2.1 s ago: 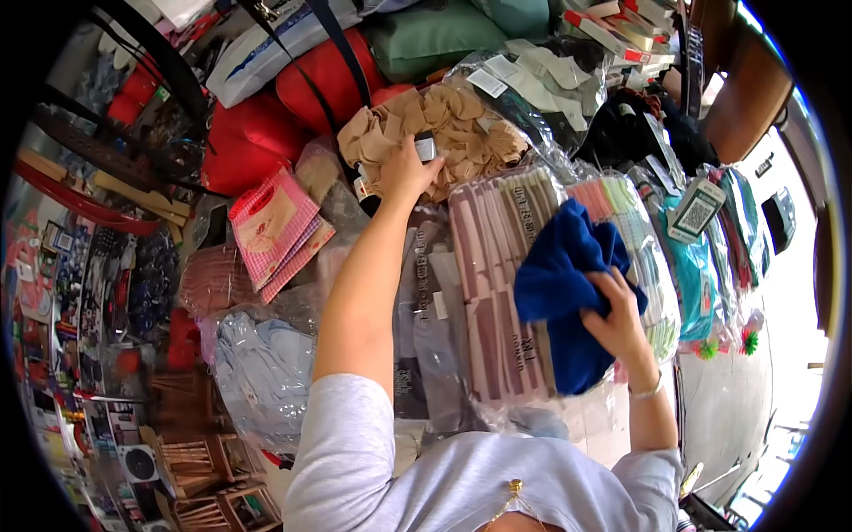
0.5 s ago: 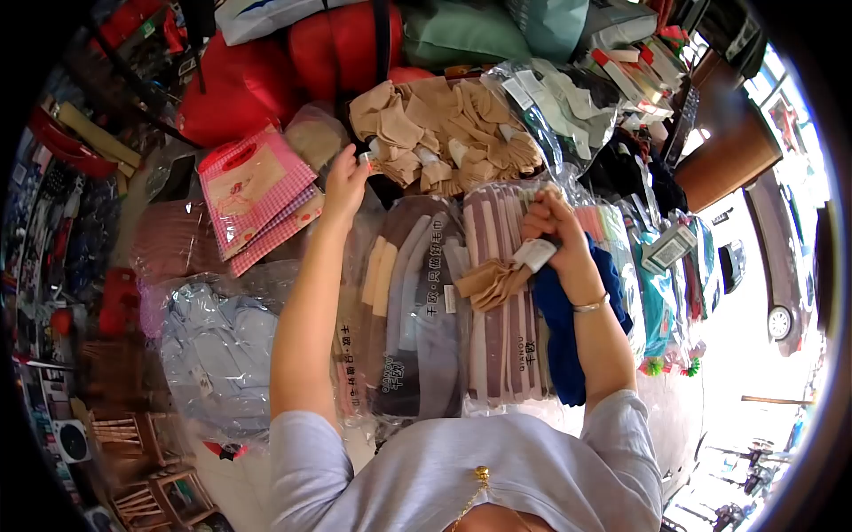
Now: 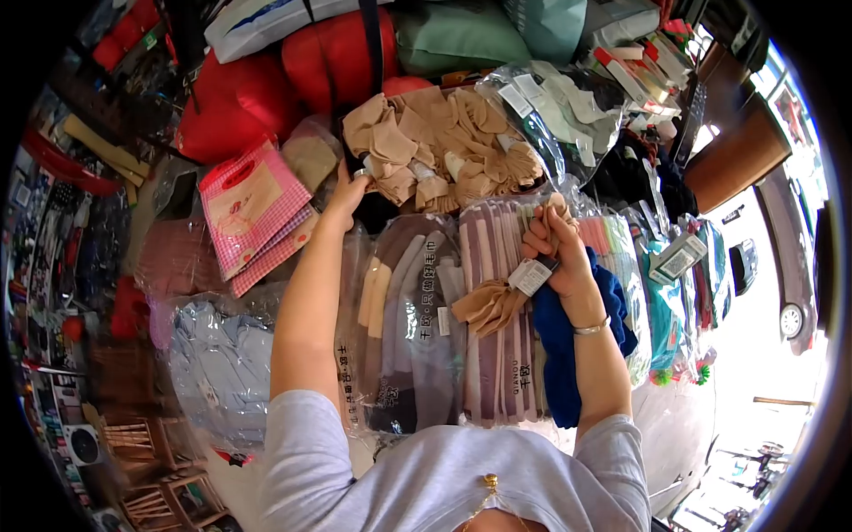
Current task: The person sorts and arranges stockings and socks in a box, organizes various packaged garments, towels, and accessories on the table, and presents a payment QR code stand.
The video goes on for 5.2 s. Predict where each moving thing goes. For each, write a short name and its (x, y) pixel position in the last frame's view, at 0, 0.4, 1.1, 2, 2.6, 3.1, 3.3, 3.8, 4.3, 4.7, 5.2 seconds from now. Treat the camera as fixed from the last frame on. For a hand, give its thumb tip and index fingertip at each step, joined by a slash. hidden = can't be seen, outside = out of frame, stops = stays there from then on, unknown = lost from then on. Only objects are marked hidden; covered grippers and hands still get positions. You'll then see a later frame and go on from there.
dark red box of stockings: (441, 149) (442, 149) (338, 240) (374, 349) stops
thin labeled bundle of beige stockings: (530, 277) (531, 278) (554, 283) (324, 384) (279, 356) (328, 457) (310, 484) (289, 467) (281, 395) (293, 392) (294, 394)
thick labeled bundle of beige stockings: (509, 144) (509, 144) (415, 203) hidden hidden (451, 349) stops
loose beige stocking: hidden hidden hidden hidden hidden hidden hidden hidden (345, 311) (308, 366) (372, 307)
left hand: (365, 175)/(348, 158) (361, 160)/(375, 173) (213, 328)/(240, 335) (346, 400)/(331, 349) (246, 380)/(230, 332) (258, 463)/(282, 421) (266, 492)/(280, 451) (253, 441)/(295, 421) (238, 371)/(268, 341) (254, 371)/(283, 339) (256, 375)/(279, 341)
right hand: (553, 208)/(540, 214) (558, 209)/(543, 213) (579, 212)/(565, 212) (277, 294)/(262, 307) (345, 328)/(333, 317) (371, 454)/(354, 440) (370, 472)/(352, 460) (359, 524)/(338, 522) (330, 336)/(333, 309) (294, 345)/(303, 333) (356, 297)/(378, 277)

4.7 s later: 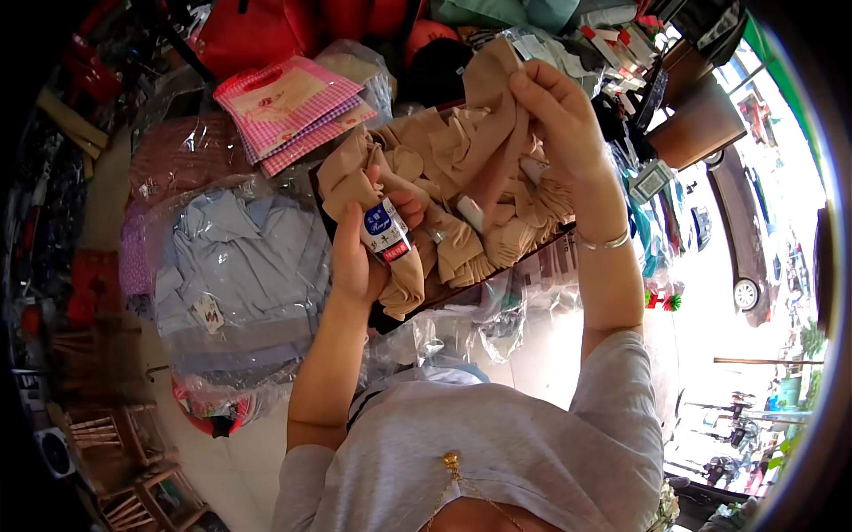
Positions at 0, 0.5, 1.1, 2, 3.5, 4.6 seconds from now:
thin labeled bundle of beige stockings: (383, 231) (385, 234) (436, 177) (422, 224) (449, 156) (456, 178)
loose beige stocking: (495, 120) (469, 144) (596, 126) (445, 146) hidden hidden
left hand: (344, 200)/(375, 172) (347, 203)/(370, 174) (374, 123)/(435, 102) (417, 153)/(434, 140) (458, 193)/(453, 142) (452, 195)/(449, 163)
right hand: (516, 79)/(501, 87) (464, 128)/(473, 121) (616, 83)/(597, 61) (454, 76)/(436, 73) (462, 174)/(462, 147) (490, 202)/(494, 130)

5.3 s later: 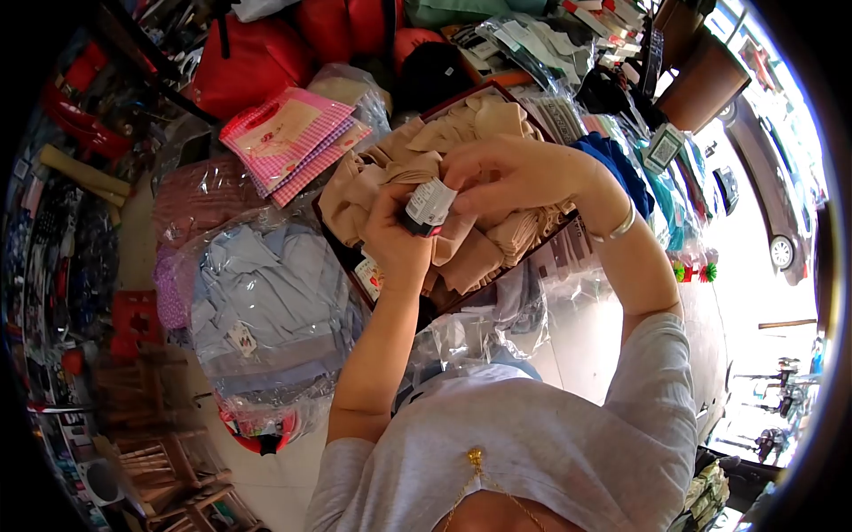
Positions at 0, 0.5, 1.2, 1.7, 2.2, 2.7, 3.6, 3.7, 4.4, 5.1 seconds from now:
thin labeled bundle of beige stockings: (429, 206) (422, 198) (378, 175) (380, 174) (381, 173) (381, 173) (456, 167) (462, 176) stops
thick labeled bundle of beige stockings: (551, 189) (551, 189) (551, 189) (551, 189) (551, 189) (551, 189) (533, 152) (547, 130) (514, 156) (387, 176)
loose beige stocking: hidden hidden hidden (474, 149) (492, 129) (513, 103) hidden hidden hidden hidden
left hand: (440, 204)/(421, 190) (429, 196)/(415, 172) (386, 184)/(386, 157) (390, 186)/(389, 159) (392, 187)/(389, 161) (389, 185)/(388, 160) (471, 198)/(448, 150) (468, 221)/(452, 171) (494, 172)/(472, 98) (355, 166)/(395, 148)
right hand: (462, 206)/(459, 195) (490, 117)/(451, 133) (504, 152)/(502, 153) (507, 174)/(502, 173) (530, 99)/(517, 104) (549, 55)/(525, 64) (547, 169)/(542, 124) (568, 144)/(560, 111) (526, 113)/(484, 76) (522, 103)/(517, 108)

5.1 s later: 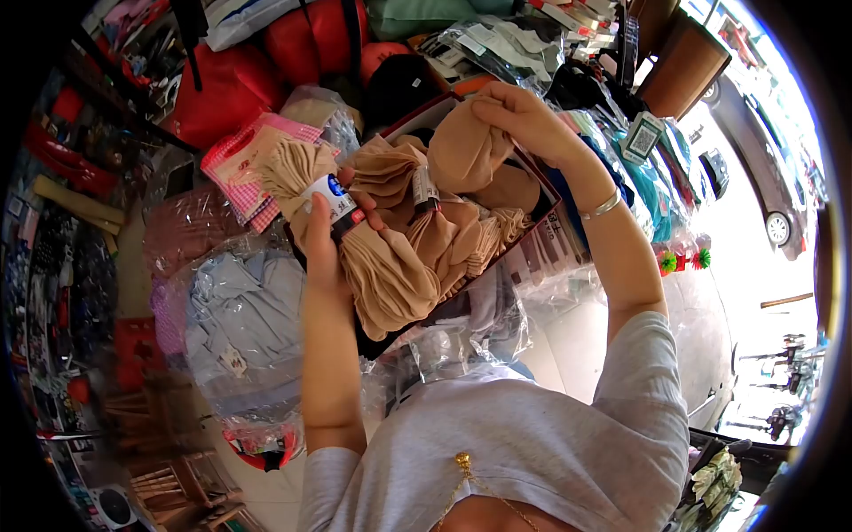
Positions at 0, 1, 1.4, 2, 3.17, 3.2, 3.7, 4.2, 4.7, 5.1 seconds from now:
loose beige stocking: (467, 146) (483, 172) (496, 154) (477, 167) (493, 173) (495, 174) (519, 104) (566, 177) (485, 149) hidden
left hand: (306, 195)/(347, 172) (320, 202)/(351, 186) (322, 199)/(354, 184) (321, 202)/(352, 185) (319, 203)/(350, 186) stops
right hand: (470, 111)/(468, 117) (489, 154)/(502, 147) (538, 102)/(536, 103) (478, 152)/(484, 139) (457, 144)/(455, 136) (459, 144)/(457, 135) (554, 51)/(539, 47) (506, 92)/(501, 77) (417, 119)/(424, 115) (408, 193)/(418, 166)

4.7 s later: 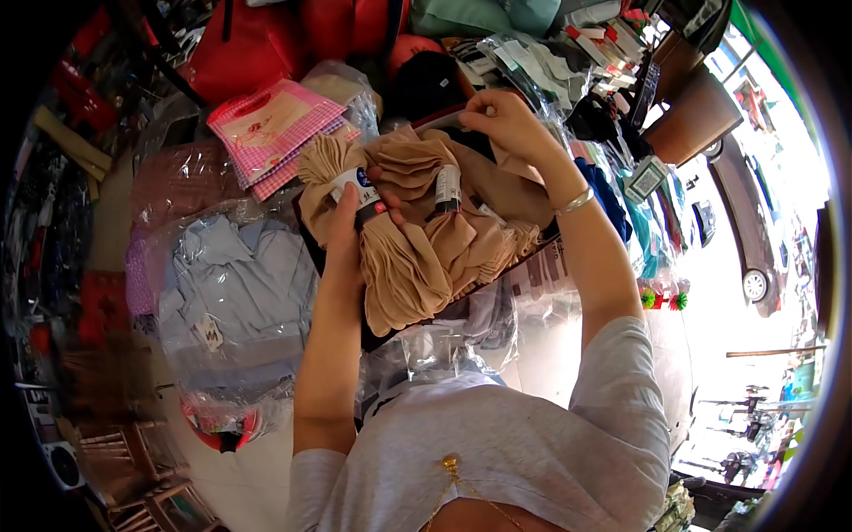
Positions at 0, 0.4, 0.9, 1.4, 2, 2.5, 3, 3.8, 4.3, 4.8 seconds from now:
thin labeled bundle of beige stockings: (447, 188) (446, 186) (533, 85) (499, 198) (499, 198) (509, 182) (478, 164) (498, 191) stops
thick labeled bundle of beige stockings: (357, 193) (358, 190) (358, 191) (357, 194) (355, 195) (358, 193) (358, 193) (335, 202) stops
loose beige stocking: hidden hidden hidden hidden hidden hidden hidden (468, 219) (463, 196) (549, 116)
left hand: (344, 183)/(374, 171) (346, 180)/(375, 169) (344, 182)/(374, 172) (345, 183)/(374, 173) (338, 185)/(373, 176) (341, 182)/(373, 171) (339, 184)/(374, 173) (303, 201)/(349, 169) stops
right hand: (459, 118)/(463, 116) (439, 188)/(450, 164) (536, 63)/(516, 42) (507, 130)/(500, 117) (449, 114)/(456, 84) (495, 144)/(497, 131) (464, 172)/(445, 153) (448, 185)/(459, 174) (474, 135)/(480, 132) (585, 94)/(572, 93)

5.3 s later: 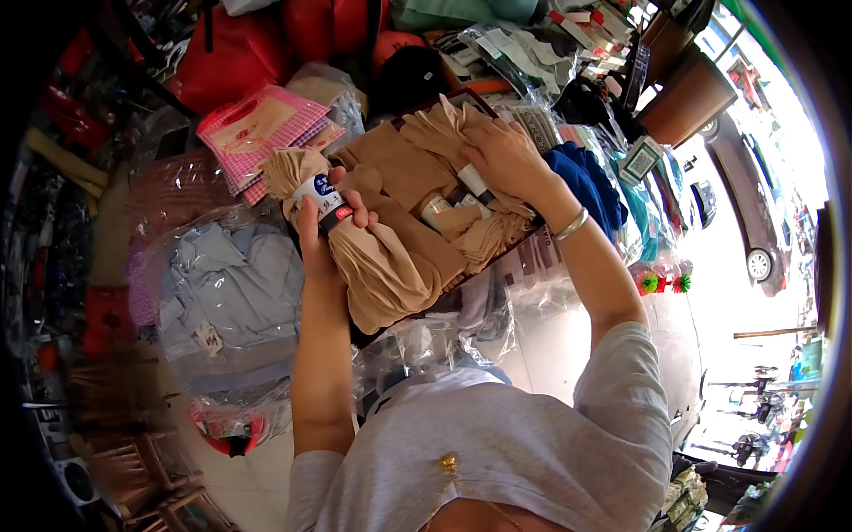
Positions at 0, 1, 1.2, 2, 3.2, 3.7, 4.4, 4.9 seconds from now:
thick labeled bundle of beige stockings: (324, 201) (326, 202) (323, 204) (321, 204) (319, 204) (327, 187) (462, 140) (452, 145)
loose beige stocking: (403, 166) (599, 179) (501, 163) (506, 155) hidden hidden hidden hidden
loose beige stocking: hidden hidden hidden (379, 170) (490, 160) (470, 122) stops
left hand: (298, 196)/(339, 169) (298, 200)/(343, 173) (295, 202)/(340, 173) (296, 201)/(333, 175) (296, 200)/(334, 174) (292, 189)/(335, 160) (424, 131)/(398, 91) (403, 291)/(418, 253)
right hand: (469, 152)/(468, 139) (581, 58)/(580, 50) (463, 108)/(465, 102) (395, 186)/(393, 165) (495, 107)/(484, 101) (450, 174)/(445, 121) (505, 198)/(504, 168) (439, 259)/(423, 232)

